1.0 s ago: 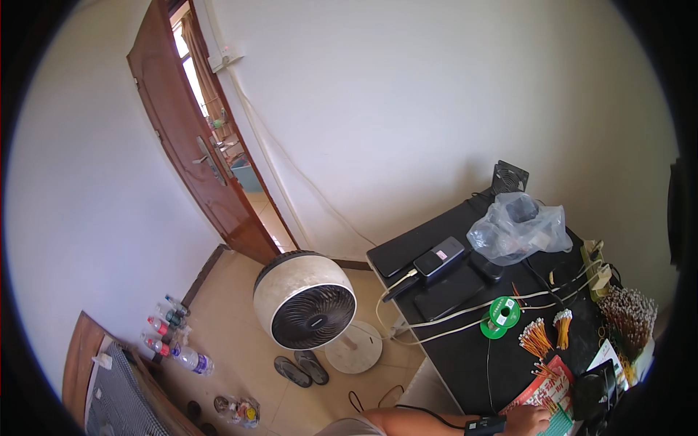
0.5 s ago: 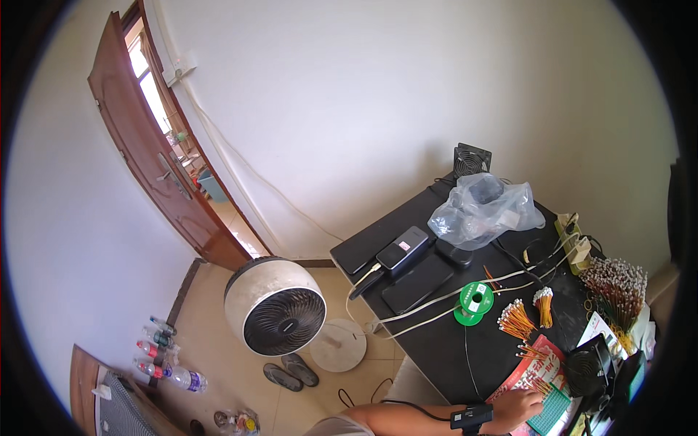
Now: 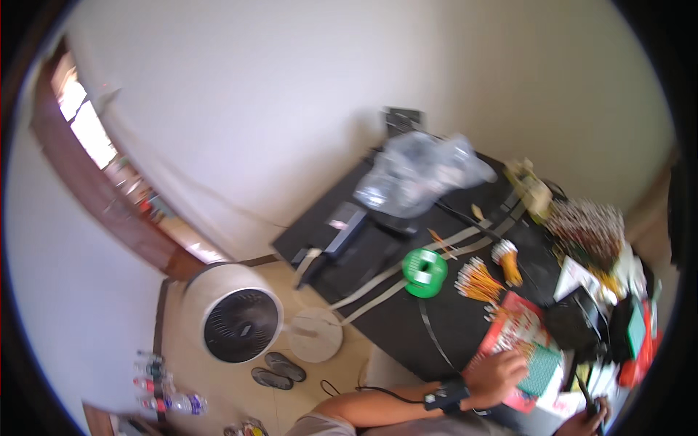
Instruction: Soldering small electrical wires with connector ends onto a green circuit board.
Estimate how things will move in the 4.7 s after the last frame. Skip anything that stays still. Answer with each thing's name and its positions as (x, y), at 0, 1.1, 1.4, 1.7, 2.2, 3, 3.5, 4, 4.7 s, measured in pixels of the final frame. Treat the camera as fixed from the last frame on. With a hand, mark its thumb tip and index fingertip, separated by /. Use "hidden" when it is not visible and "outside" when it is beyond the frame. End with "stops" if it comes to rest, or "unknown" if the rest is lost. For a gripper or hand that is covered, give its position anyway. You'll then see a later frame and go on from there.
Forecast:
black-handled soldering iron: (590, 404) (557, 400) (557, 400) (556, 398) (556, 397) (558, 398) (557, 395) (556, 396) (572, 399)
left hand: (518, 378)/(525, 371) (491, 388)/(506, 383) stops
right hand: (591, 412)/(603, 404) (540, 400)/(547, 401) (539, 401)/(547, 403) (539, 401)/(547, 403) (538, 399)/(547, 401) (542, 402)/(549, 403) (541, 398)/(547, 401) (540, 399)/(546, 401) (568, 413)/(573, 409)

